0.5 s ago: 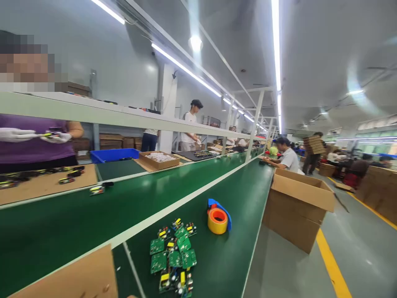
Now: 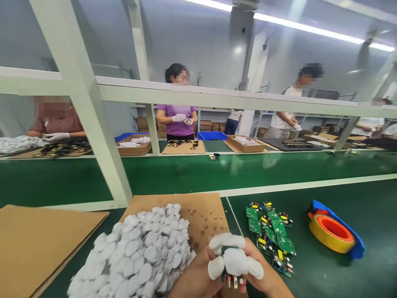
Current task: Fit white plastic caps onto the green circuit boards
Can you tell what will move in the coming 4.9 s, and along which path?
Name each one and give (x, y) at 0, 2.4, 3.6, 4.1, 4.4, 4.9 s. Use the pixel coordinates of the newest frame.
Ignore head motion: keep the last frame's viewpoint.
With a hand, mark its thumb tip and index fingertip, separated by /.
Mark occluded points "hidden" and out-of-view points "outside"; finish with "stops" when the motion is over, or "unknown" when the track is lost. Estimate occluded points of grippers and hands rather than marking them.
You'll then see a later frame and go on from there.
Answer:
green circuit board: (233, 269) (245, 256) (226, 273) (197, 263) (214, 190) (218, 189)
white plastic cap: (235, 261) (244, 246) (230, 264) (207, 252) (219, 191) (222, 186)
left hand: (228, 251)/(236, 244) (226, 246)/(229, 243) (231, 248)/(237, 253) (221, 228)/(226, 241) (213, 223)/(221, 229) (219, 234)/(224, 231)
right hand: (234, 261)/(217, 243) (233, 243)/(214, 230) (241, 254)/(225, 237) (227, 249)/(223, 227) (226, 186)/(226, 183) (231, 200)/(230, 195)

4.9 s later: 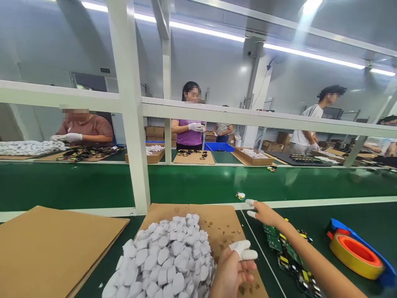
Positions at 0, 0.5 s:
right hand: (247, 212)/(245, 206) (277, 245)/(268, 239)

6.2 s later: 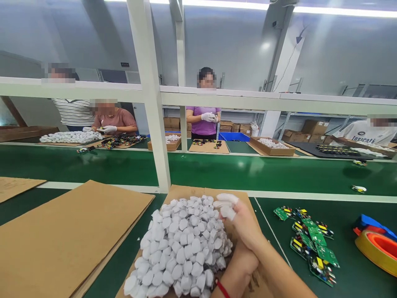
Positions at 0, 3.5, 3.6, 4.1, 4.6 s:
green circuit board: hidden (265, 220) (268, 224) (270, 227) (278, 239)
white plastic cap: hidden (273, 208) (275, 213) (279, 224) (286, 235)
right hand: (223, 210)/(218, 199) (270, 212)/(272, 199) (274, 218)/(276, 202) (280, 230)/(282, 220) (294, 243)/(289, 233)

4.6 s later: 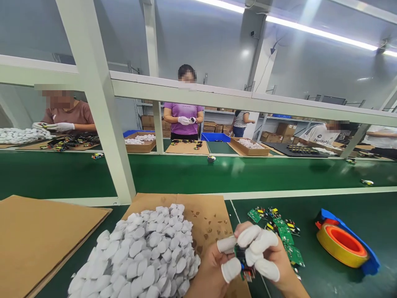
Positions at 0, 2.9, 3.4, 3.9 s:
green circuit board: (244, 262) hidden (206, 244) (206, 248)
white plastic cap: (252, 256) hidden (213, 243) (212, 247)

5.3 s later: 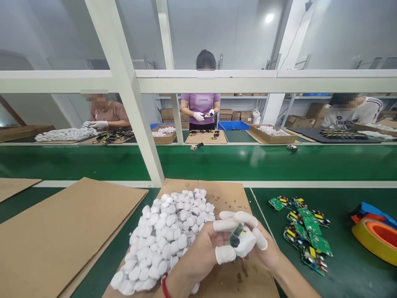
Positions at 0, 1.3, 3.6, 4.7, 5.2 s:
green circuit board: (238, 237) (245, 258) hidden hidden hidden
white plastic cap: (246, 243) (248, 266) hidden hidden hidden
left hand: (243, 257)/(244, 227) (249, 278)/(251, 260) unknown
right hand: (255, 230)/(236, 220) (258, 267)/(238, 259) unknown

